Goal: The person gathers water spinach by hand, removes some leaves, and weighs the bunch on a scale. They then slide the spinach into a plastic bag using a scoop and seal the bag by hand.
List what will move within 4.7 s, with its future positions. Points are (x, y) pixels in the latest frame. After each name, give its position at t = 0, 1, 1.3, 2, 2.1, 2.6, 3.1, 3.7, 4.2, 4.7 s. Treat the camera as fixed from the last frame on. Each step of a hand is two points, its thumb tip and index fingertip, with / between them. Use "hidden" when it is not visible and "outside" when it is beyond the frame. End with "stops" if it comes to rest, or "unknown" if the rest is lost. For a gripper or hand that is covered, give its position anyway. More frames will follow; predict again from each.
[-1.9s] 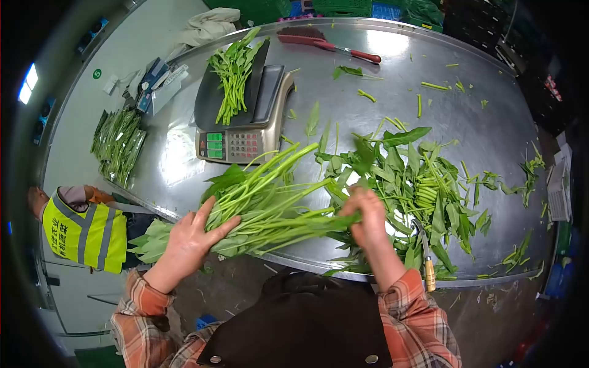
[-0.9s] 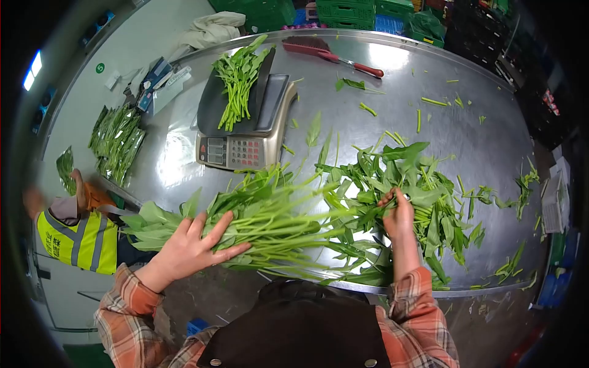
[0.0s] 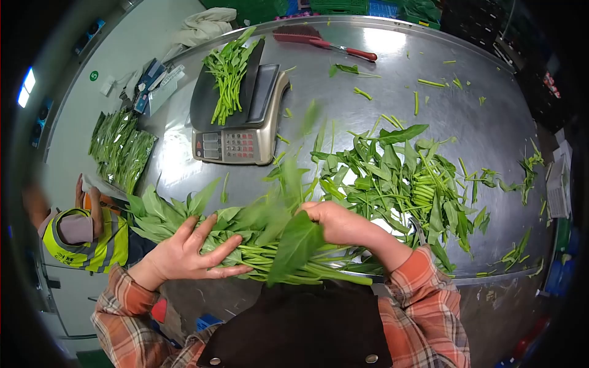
bunch of water spinach: (241, 237) (234, 239) (230, 245) (219, 234) (223, 231) (222, 233) (231, 243) (225, 234) (209, 235) (202, 230)
broad-leafed spinach sprig: (294, 241) (329, 174) (322, 157) hidden hidden hidden hidden hidden hidden hidden
handful of spinach leaves: hidden hidden hidden hidden hidden hidden hidden (276, 197) (336, 178) (327, 170)
left hand: (224, 261)/(253, 265) (214, 259)/(237, 260) (209, 274)/(230, 272) (191, 254)/(205, 255) (191, 251)/(208, 253) (186, 253)/(205, 257) (206, 281)/(208, 258) (195, 265)/(194, 241) (178, 264)/(162, 228) (167, 259)/(148, 224)
right hand: (299, 231)/(293, 224) (334, 170)/(327, 172) (314, 168)/(327, 151) (335, 209)/(333, 202) (305, 221)/(300, 215) (312, 223)/(312, 206) (293, 233)/(287, 219) (284, 237)/(284, 226) (331, 194)/(325, 190) (332, 182)/(328, 183)

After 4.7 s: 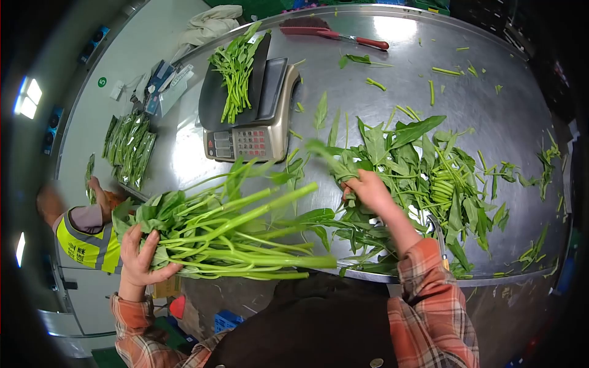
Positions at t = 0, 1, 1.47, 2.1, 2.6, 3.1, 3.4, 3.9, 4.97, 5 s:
bunch of water spinach: (210, 235) (203, 255) (207, 221) (176, 164) (219, 207) (253, 251) (266, 258) hidden (264, 264) (265, 263)
handful of spinach leaves: (341, 167) (274, 190) (299, 176) (376, 143) hidden hidden hidden hidden hidden hidden
left hand: (175, 264)/(154, 231) (142, 268)/(139, 258) (148, 233)/(145, 209) (141, 204)/(153, 174) (186, 257)/(193, 226) (221, 300)/(227, 278) (242, 316)/(246, 294) unknown
right hand: (346, 180)/(343, 181) (266, 207)/(254, 199) (289, 197)/(291, 172) (354, 169)/(360, 164) (322, 127)/(319, 128) (292, 192)/(292, 192) (303, 182)/(303, 183) (325, 269)/(330, 256) (370, 223)/(375, 221) (377, 212)/(384, 211)

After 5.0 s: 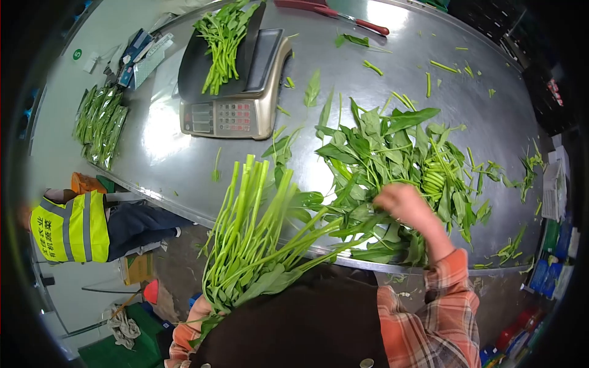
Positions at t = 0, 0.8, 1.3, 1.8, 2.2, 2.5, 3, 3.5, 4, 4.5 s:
bunch of water spinach: (253, 253) (249, 263) (255, 278) (272, 275) (263, 281) (270, 277) (263, 274) (265, 310) (184, 263) hidden
long leafy spinach sprig: hidden hidden hidden (387, 201) (339, 222) (393, 170) hidden hidden hidden hidden
left hand: (231, 301)/(236, 271) (226, 324)/(234, 283) (228, 324)/(245, 287) (227, 320)/(244, 286) (227, 317)/(246, 282) (226, 312)/(243, 289) (227, 306)/(241, 277) (224, 337)/(248, 311) (155, 257)/(181, 238) (142, 181)/(160, 163)
right hand: (376, 200)/(381, 199) (317, 195)/(316, 195) (304, 242)/(299, 221) (394, 141)/(385, 145) (299, 199)/(296, 196) (393, 118)/(392, 118) (317, 223)/(317, 217) (259, 264)/(256, 261) (218, 300)/(215, 260) (211, 237)/(212, 224)

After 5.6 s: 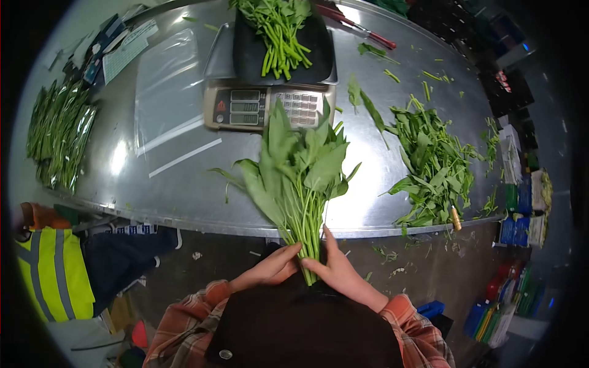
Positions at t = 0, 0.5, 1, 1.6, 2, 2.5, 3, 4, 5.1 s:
bunch of water spinach: (297, 189) (288, 196) (288, 197) (292, 197) (293, 197) (291, 202) (289, 202) (289, 211) (297, 212)
left hand: (304, 251)/(314, 245) (289, 254)/(304, 246) (293, 257)/(306, 249) (294, 259)/(307, 253) (294, 261)/(306, 250) (292, 266)/(313, 254) (301, 270)/(301, 253) (280, 266)/(278, 253) (286, 275)/(290, 253)
right hand: (305, 261)/(324, 228) (316, 249)/(320, 244) (302, 218)/(313, 213) (483, 183)/(474, 177) (355, 205)/(364, 202) (344, 231)/(342, 233) (295, 246)/(306, 250) (313, 254)/(309, 258) (317, 258)/(315, 249)

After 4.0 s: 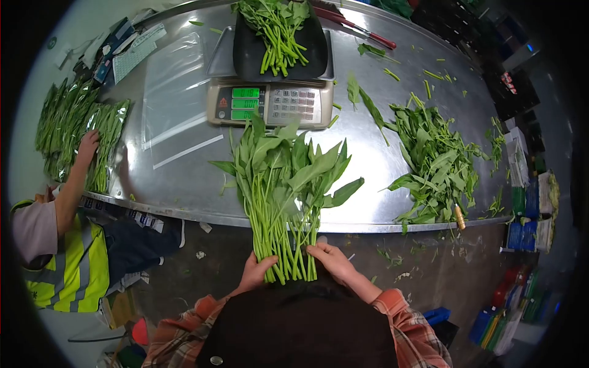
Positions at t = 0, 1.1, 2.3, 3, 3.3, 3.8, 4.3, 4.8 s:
bunch of water spinach: (285, 202) (291, 203) (277, 203) (268, 201) (269, 202) (281, 207) (276, 200) (273, 197)
left hand: (275, 257)/(274, 245) (279, 265)/(284, 245) (272, 255)/(281, 251) (273, 256)/(280, 254) (281, 261)/(285, 255) (291, 260)/(295, 252) (258, 252)/(273, 252) (270, 258)/(280, 254)
right hand: (309, 246)/(304, 251) (310, 249)/(309, 240) (326, 252)/(321, 240) (316, 252)/(326, 253) (303, 233)/(302, 231) (301, 240)/(299, 233) (296, 241)/(290, 243) (268, 240)/(278, 237)

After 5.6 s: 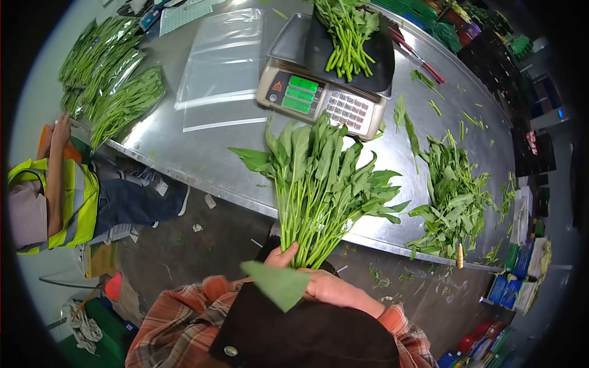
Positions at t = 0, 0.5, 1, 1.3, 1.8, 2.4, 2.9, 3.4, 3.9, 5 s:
bunch of water spinach: (315, 195) (316, 194) (314, 190) (320, 200) (374, 193) (319, 193) (310, 192) (313, 185) (319, 195) (315, 197)
single spinach leaf: (278, 283) (340, 266) hidden hidden hidden hidden hidden hidden hidden hidden
small spinach leaf: hidden hidden hidden hidden hidden hidden (303, 186) (289, 268) (376, 248) hidden
left hand: (296, 242)/(305, 241) (301, 240)/(306, 251) (318, 255)/(324, 250) (319, 266)/(324, 265) (334, 275)/(320, 233) (312, 252)/(324, 251) (312, 251)/(322, 252) (300, 233)/(310, 233) (296, 228)/(314, 230) (309, 253)/(315, 240)
right hand: (300, 296)/(291, 290) (317, 279)/(309, 270) (332, 250)/(327, 249) (324, 254)/(310, 261) (330, 230)/(332, 223) (344, 246)/(347, 245) (308, 210)/(312, 212) (301, 278)/(301, 274) (384, 253)/(376, 243) (337, 247)/(322, 244)

